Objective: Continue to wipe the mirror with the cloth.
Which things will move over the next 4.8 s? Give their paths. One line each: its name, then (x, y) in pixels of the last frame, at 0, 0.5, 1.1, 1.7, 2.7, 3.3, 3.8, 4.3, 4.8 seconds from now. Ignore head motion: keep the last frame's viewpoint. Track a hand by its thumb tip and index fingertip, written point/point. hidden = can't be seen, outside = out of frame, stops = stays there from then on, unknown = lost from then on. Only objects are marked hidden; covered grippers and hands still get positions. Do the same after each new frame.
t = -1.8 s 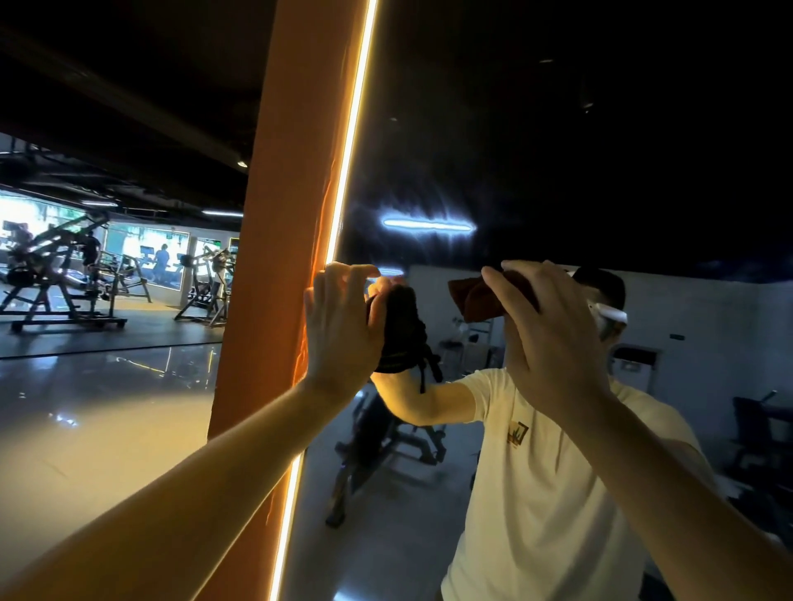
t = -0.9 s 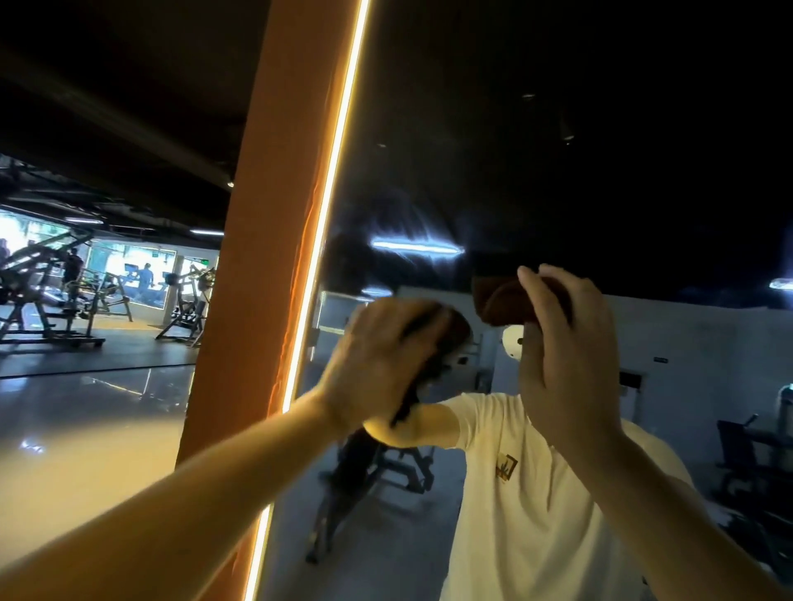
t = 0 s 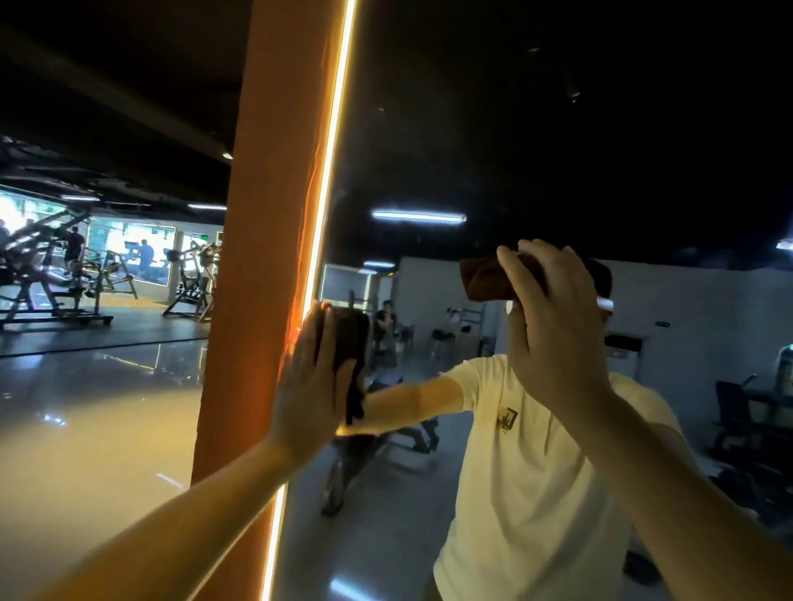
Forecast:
dark red cloth: (506, 279) (465, 378) (429, 570) (401, 562) (506, 259) (499, 252) (480, 314) (447, 323) (433, 340)
black cloth: (347, 353) (389, 429) outside outside (581, 275) (568, 238) (528, 254) (532, 257) (522, 257)
left hand: (352, 359)/(332, 313) (390, 425)/(392, 400) outside/(443, 521) (417, 579)/(415, 547) (528, 317)/(508, 238) (481, 292)/(512, 263) (473, 336)/(509, 322) (426, 353)/(464, 335) (411, 368)/(454, 346)
right hand: (517, 301)/(514, 250) (471, 385)/(477, 339) (436, 558)/(428, 535) (449, 551)/(410, 574) (600, 277)/(596, 230) (594, 242)/(591, 203) (553, 256)/(545, 225) (526, 262)/(555, 226) (516, 277)/(522, 243)

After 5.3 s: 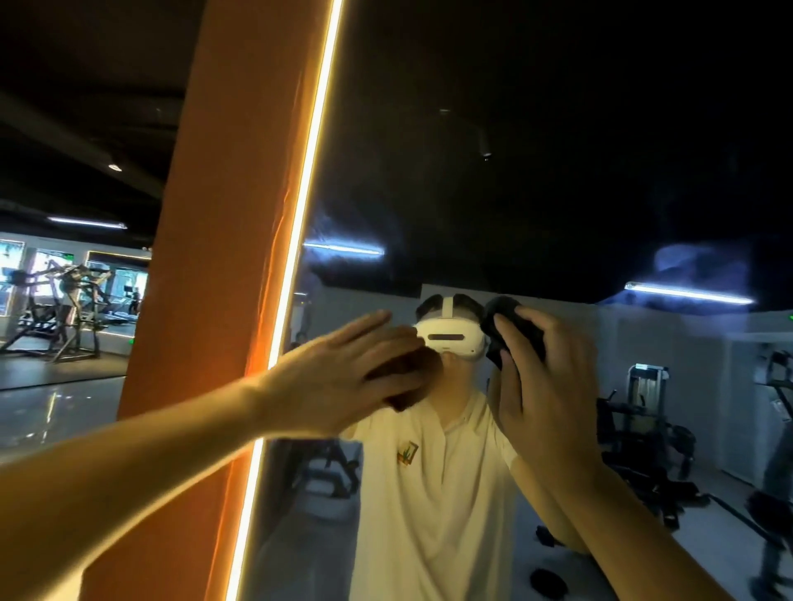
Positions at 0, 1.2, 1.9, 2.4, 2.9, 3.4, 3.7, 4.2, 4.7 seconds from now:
dark red cloth: (409, 374) (376, 274) (350, 261) (383, 286) (374, 319) (377, 440) (368, 545) (391, 540) (430, 437)
black cloth: (513, 332) (507, 344) (482, 361) (489, 373) (504, 421) (471, 461) (449, 475) (449, 457) (490, 426)
left hand: (388, 396)/(427, 366) (384, 297)/(389, 261) (354, 282)/(344, 241) (391, 313)/(390, 271) (382, 346)/(380, 301) (360, 445)/(392, 426) (341, 545)/(383, 518) (379, 543)/(408, 519) (416, 459)/(448, 418)
right hand: (510, 353)/(507, 317) (500, 360)/(495, 328) (480, 384)/(471, 348) (487, 392)/(482, 358) (500, 440)/(501, 395) (477, 484)/(464, 440) (454, 496)/(441, 455) (453, 477)/(444, 433) (486, 446)/(486, 400)

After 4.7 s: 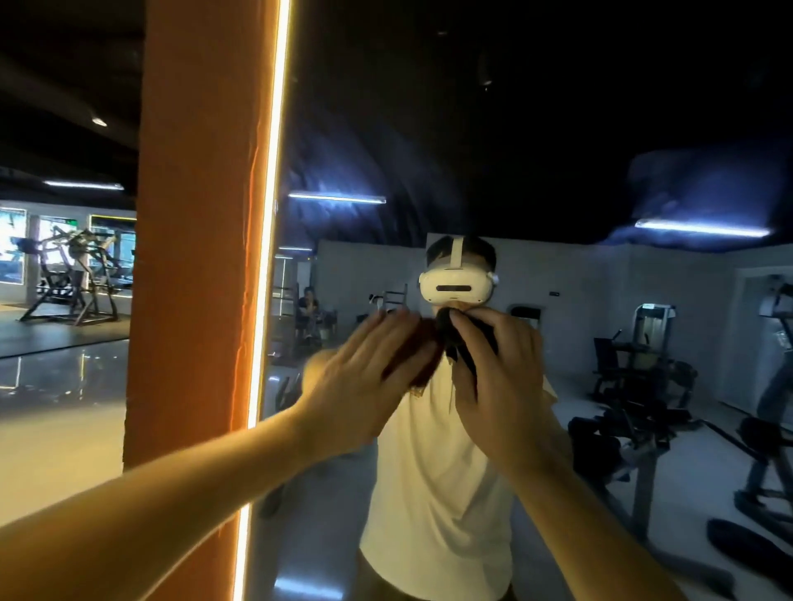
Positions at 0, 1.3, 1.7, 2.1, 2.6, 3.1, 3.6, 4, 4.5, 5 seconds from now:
dark red cloth: (413, 351) (305, 312) (324, 528) (343, 505) (359, 432) (362, 399) (375, 442) (347, 597) outside (344, 519)
black cloth: (466, 337) (427, 392) (414, 433) (406, 456) (423, 478) (455, 485) (440, 524) (430, 528) (396, 533) (399, 537)
left hand: (401, 370)/(428, 332) (308, 313)/(293, 277) (293, 517)/(330, 515) (324, 510)/(342, 491) (349, 444)/(357, 417) (347, 410)/(360, 383) (352, 448)/(376, 431) (316, 579)/(350, 573) outside (330, 532)/(344, 514)
right hand: (462, 355)/(462, 314) (428, 407)/(421, 370) (421, 447)/(407, 413) (403, 475)/(399, 428) (417, 488)/(419, 447) (452, 491)/(457, 462) (438, 538)/(445, 504) (426, 544)/(431, 512) (396, 546)/(398, 516) (397, 546)/(401, 517)

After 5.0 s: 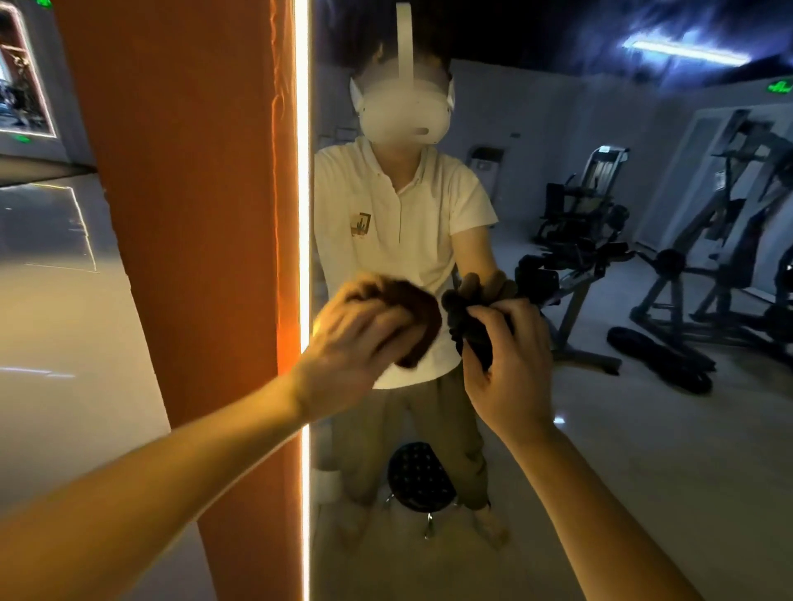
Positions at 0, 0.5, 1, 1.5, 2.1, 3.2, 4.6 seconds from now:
dark red cloth: (410, 320) (400, 273) (374, 296) (396, 388) (357, 346) (374, 397) (384, 491)
black cloth: (473, 330) (491, 349) (484, 375) (476, 393) (487, 400) (475, 414) (468, 425)
left hand: (395, 332)/(411, 314) (390, 291)/(403, 260) (383, 315)/(364, 283) (405, 396)/(392, 365) (360, 354)/(330, 327) (378, 409)/(352, 390) (386, 500)/(387, 473)
right hand: (471, 337)/(475, 312) (479, 347)/(482, 319) (473, 375)/(477, 349) (472, 407)/(477, 374) (487, 411)/(494, 386) (477, 425)/(481, 402) (470, 436)/(474, 413)

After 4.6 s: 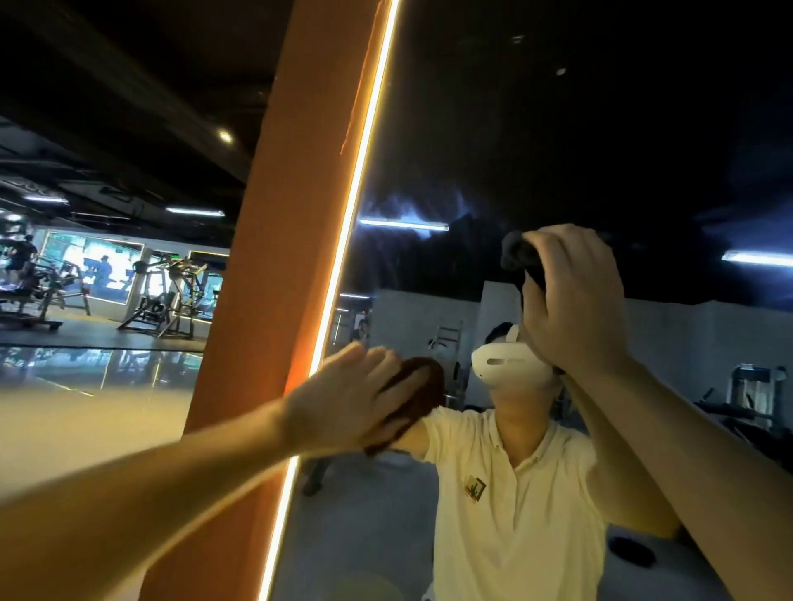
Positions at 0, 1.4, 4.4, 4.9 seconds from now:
dark red cloth: (413, 393) (427, 251) (449, 551) outside
black cloth: (525, 258) (556, 254) outside outside
left hand: (414, 407)/(420, 363) (426, 241)/(412, 217) (427, 573)/(452, 538) outside
right hand: (529, 274)/(532, 239) (551, 260)/(556, 233) outside outside

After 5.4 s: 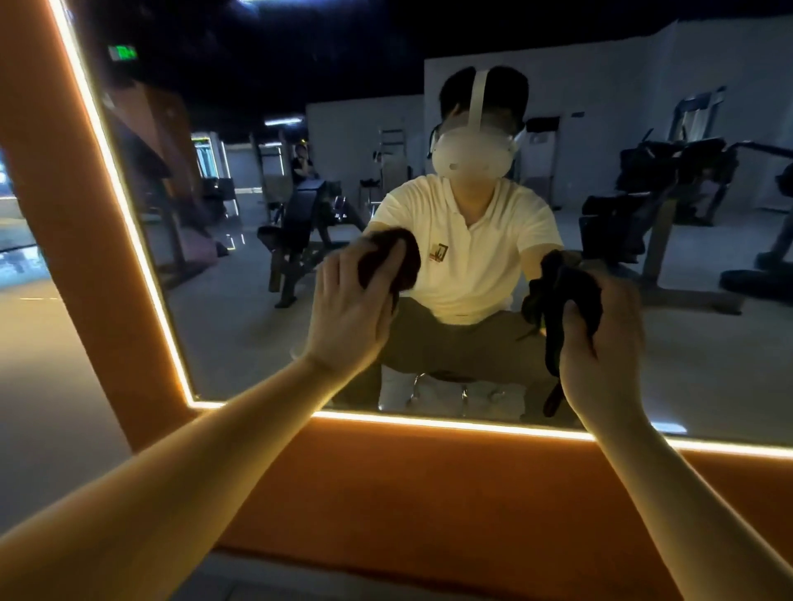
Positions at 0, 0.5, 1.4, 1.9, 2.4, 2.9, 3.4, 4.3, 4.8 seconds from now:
dark red cloth: (390, 259) (405, 264) (499, 378) (547, 401) (575, 259) (615, 279) (670, 417) outside outside
black cloth: (567, 304) (592, 315) (657, 305) (706, 306) (723, 308) (790, 340) outside outside outside
left hand: (392, 289)/(391, 243) (406, 294)/(405, 248) (501, 411)/(539, 393) (548, 430)/(585, 405) (569, 291)/(588, 239) (601, 306)/(627, 257) (656, 429)/(693, 393) (788, 271)/outside outside
right hand: (572, 303)/(576, 279) (596, 307)/(601, 287) (668, 296)/(674, 277) (714, 299)/(719, 284) (732, 303)/(714, 288) outside/(781, 317) outside outside outside

